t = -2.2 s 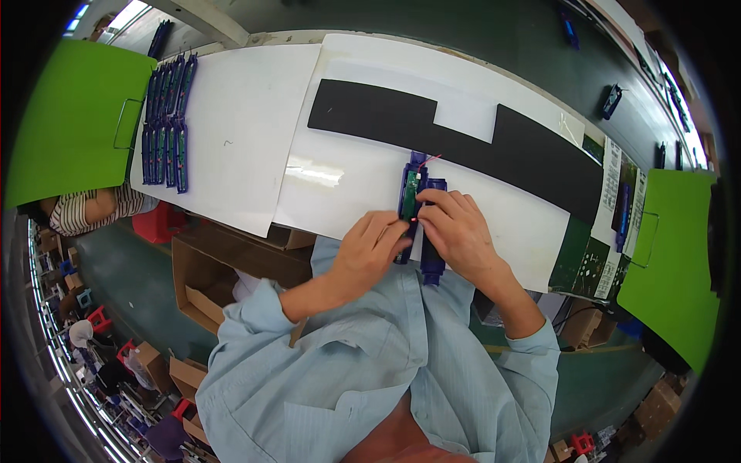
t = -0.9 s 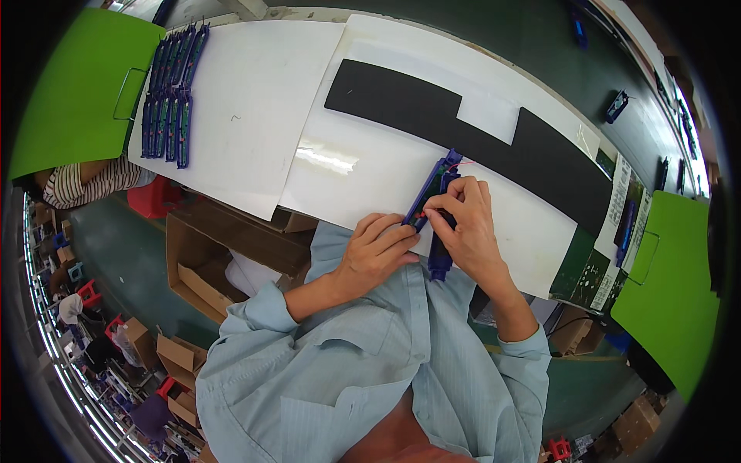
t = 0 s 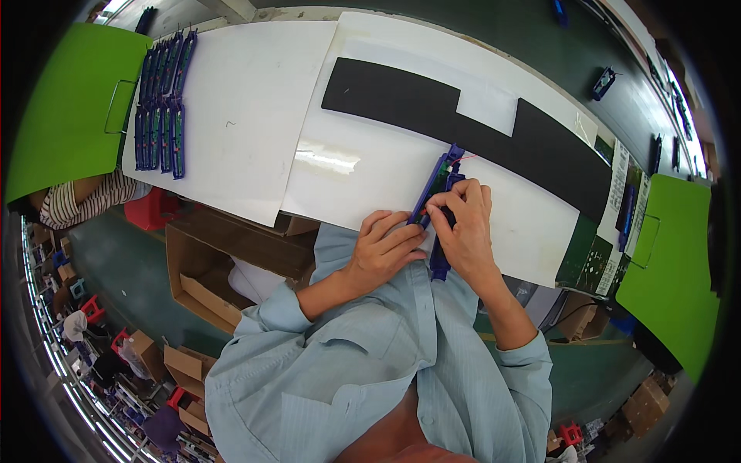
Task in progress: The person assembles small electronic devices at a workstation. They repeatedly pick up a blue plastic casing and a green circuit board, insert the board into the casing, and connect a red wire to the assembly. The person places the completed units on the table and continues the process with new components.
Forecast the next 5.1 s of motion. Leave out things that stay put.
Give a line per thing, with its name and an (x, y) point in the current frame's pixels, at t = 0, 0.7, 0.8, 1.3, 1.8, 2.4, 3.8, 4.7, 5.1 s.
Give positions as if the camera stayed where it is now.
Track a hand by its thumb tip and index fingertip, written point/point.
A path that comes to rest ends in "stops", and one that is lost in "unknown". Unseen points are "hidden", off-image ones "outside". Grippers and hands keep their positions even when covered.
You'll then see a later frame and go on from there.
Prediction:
blue casing with green circuit board: (433, 191) (432, 190) (432, 189) (430, 190) (445, 70) outside stops
blue casing with battery: (445, 228) (446, 210) (448, 212) (460, 224) (555, 104) (463, 3) stops
blue casing with green circuit board: (603, 83) (603, 83) (603, 83) (603, 83) (603, 83) (603, 83) (516, 45) (443, 186) (443, 186)
blue casing with battery: (559, 12) (559, 12) (559, 12) (559, 12) (559, 12) outside (477, 204) stops
small black foam pad: hidden hidden hidden hidden hidden hidden hidden (456, 80) (534, 207)
left hand: (420, 258)/(421, 236) (421, 260)/(421, 235) (421, 259)/(421, 234) (414, 256)/(419, 225) (455, 138)/(462, 112) (462, 167)/(489, 130) (433, 180)/(427, 143) (435, 119)/(433, 83) (438, 228)/(454, 210)
right hand: (433, 211)/(433, 205) (430, 215)/(430, 206) (431, 217)/(429, 207) (439, 238)/(456, 197) (465, 107)/(482, 75) (509, 2)/outside (514, 75)/(521, 69) (439, 79)/(445, 71) (502, 172)/(501, 166)

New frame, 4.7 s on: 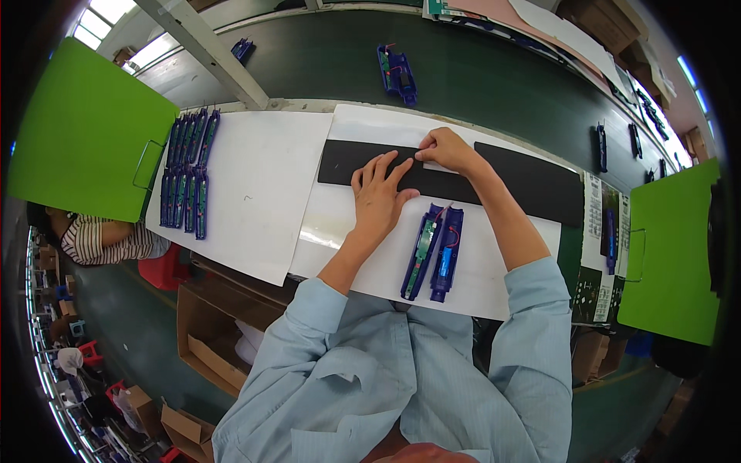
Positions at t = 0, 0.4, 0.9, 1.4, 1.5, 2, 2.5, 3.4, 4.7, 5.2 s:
blue casing with battery: (447, 253) (447, 253) (448, 251) (449, 251) (451, 252) (443, 260) (441, 266) (433, 277) stops
small black foam pad: (419, 156) (467, 231) (453, 266) stops
left hand: (414, 193)/(408, 163) (422, 284)/(433, 265) (428, 309)/(444, 297) (426, 309)/(445, 298) (426, 308)/(446, 298) (425, 258)/(441, 249) (434, 262)/(430, 255) (414, 279)/(418, 266) (411, 309)/(418, 291) (407, 309)/(413, 288)
right hand: (415, 158)/(420, 150) (470, 226)/(469, 221) (450, 260)/(453, 259) (457, 243)/(461, 229) (454, 239)/(457, 229) (449, 256)/(451, 249) (440, 258)/(440, 255) (428, 265)/(427, 259) (425, 268)/(426, 266) (443, 271)/(447, 249)

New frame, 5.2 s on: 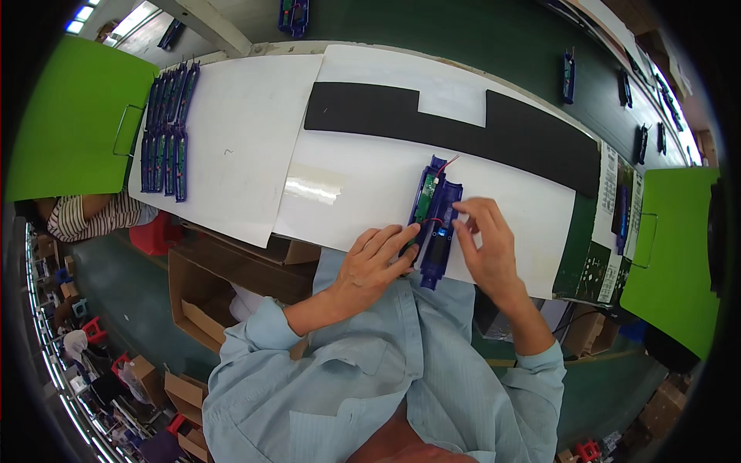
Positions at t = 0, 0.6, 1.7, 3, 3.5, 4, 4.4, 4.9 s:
blue casing with green circuit board: (425, 206) (428, 103) (386, 11) stops
blue casing with battery: (440, 235) (460, 134) (410, 19) stops
blue casing with green circuit board: (568, 76) (568, 76) (406, 215) (408, 209) (408, 209) (408, 209) (408, 209) (410, 203)
blue casing with battery: (622, 219) (622, 219) (622, 219) (622, 219) (622, 219) (622, 219) (622, 219) (435, 226)
small black foam pad: hidden hidden hidden hidden hidden hidden (414, 102) (442, 233)
left hand: (404, 271)/(412, 249) (429, 158)/(435, 146) (400, 189)/(394, 164) (415, 149)/(414, 112) (416, 150)/(415, 114) (417, 149)/(415, 112) (416, 147)/(411, 113) (419, 277)/(428, 256)
right hand: (447, 232)/(452, 208) (462, 160)/(461, 116) (589, 176)/(604, 165) (419, 103)/(425, 97) (414, 105)/(421, 100) (436, 104)/(439, 99) (413, 97)/(417, 77) (448, 224)/(450, 198)

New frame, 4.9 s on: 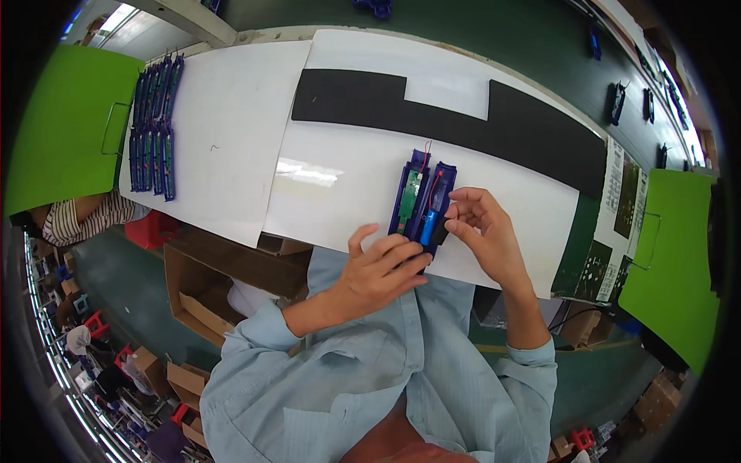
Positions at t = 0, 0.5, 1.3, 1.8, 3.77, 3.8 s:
blue casing with green circuit board: (409, 199) (409, 199) (409, 206) (410, 210) (405, 214) (405, 216)
left hand: (417, 275)/(426, 255) (419, 279)/(424, 264) (418, 211)/(432, 195) (417, 179)/(429, 173) (401, 243)/(406, 230) (402, 245)/(406, 231)
right hand: (448, 223)/(451, 195) (434, 228)/(441, 199) (429, 194)/(438, 191) (425, 194)/(434, 189) (414, 220)/(418, 216) (414, 221)/(418, 217)

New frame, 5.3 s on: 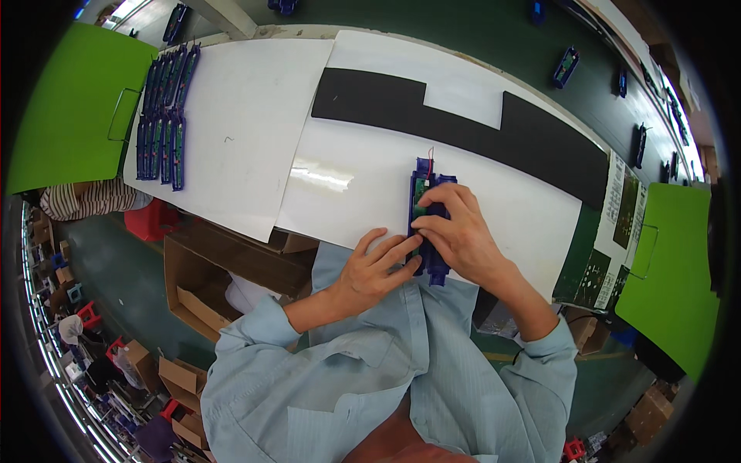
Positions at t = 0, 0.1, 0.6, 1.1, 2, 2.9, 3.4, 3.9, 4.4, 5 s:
blue casing with green circuit board: (420, 211) (420, 209) (440, 141) (415, 6) stops
blue casing with battery: (440, 229) (442, 229) (474, 169) (435, 14) stops
blue casing with green circuit board: (565, 67) (565, 67) (565, 67) (565, 67) (455, 137) (417, 216) (417, 216) (417, 216) (417, 208) (418, 205)
blue casing with battery: (537, 12) (537, 12) (537, 12) (537, 12) (460, 218) (444, 217) stops
small black foam pad: (442, 240) (442, 240) (478, 180) hidden hidden hidden hidden hidden hidden hidden
small black foam pad: hidden hidden hidden hidden hidden hidden (417, 95) (466, 183) (445, 237) (443, 233)
left hand: (402, 272)/(415, 260) (401, 272)/(414, 259) (424, 208)/(437, 193) (463, 166)/(478, 135) (436, 209)/(441, 201) (416, 142)/(409, 100) (416, 141)/(410, 100) (413, 208)/(421, 179) (420, 274)/(435, 264) (419, 273)/(437, 263)
right hand: (431, 230)/(427, 219) (440, 230)/(447, 201) (464, 197)/(467, 151) (499, 1)/outside (443, 263)/(466, 229) (417, 95)/(423, 85) (415, 94)/(425, 90) (473, 174)/(473, 169) (449, 226)/(453, 222) (440, 201)/(448, 198)

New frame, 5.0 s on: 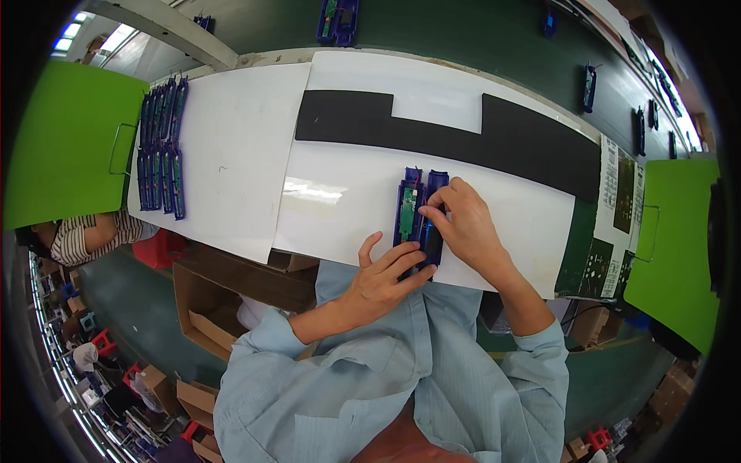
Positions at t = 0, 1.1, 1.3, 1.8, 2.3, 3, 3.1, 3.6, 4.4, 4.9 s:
blue casing with green circuit board: (409, 215) (403, 223) (400, 225) (405, 221) (409, 222) (403, 211) (400, 210) (415, 39) (388, 16) (388, 16)
blue casing with battery: (433, 222) (434, 225) (428, 225) (426, 235) (430, 239) (428, 239) (425, 238) (441, 61) (407, 21) (407, 21)
blue casing with battery: (549, 21) (549, 21) (549, 21) (549, 21) (549, 21) (549, 21) (549, 21) (549, 21) outside (428, 26)
small black foam pad: (433, 241) hidden hidden hidden hidden (428, 254) (426, 255) hidden hidden hidden
left hand: (415, 282)/(431, 270) (397, 243)/(397, 231) (396, 248)/(398, 239) (404, 276)/(405, 256) (405, 287)/(414, 268) (394, 278)/(406, 254) (395, 277)/(406, 252) (409, 93)/(419, 77) (440, 143)/(444, 129) (433, 131)/(426, 112)
right hand: (427, 209)/(435, 205) (422, 216)/(423, 212) (413, 226)/(413, 218) (412, 232)/(414, 226) (413, 237)/(415, 234) (425, 257)/(441, 206) (417, 271)/(437, 211) (432, 76)/(436, 60) (511, 32)/(513, 16) (462, 99)/(459, 67)

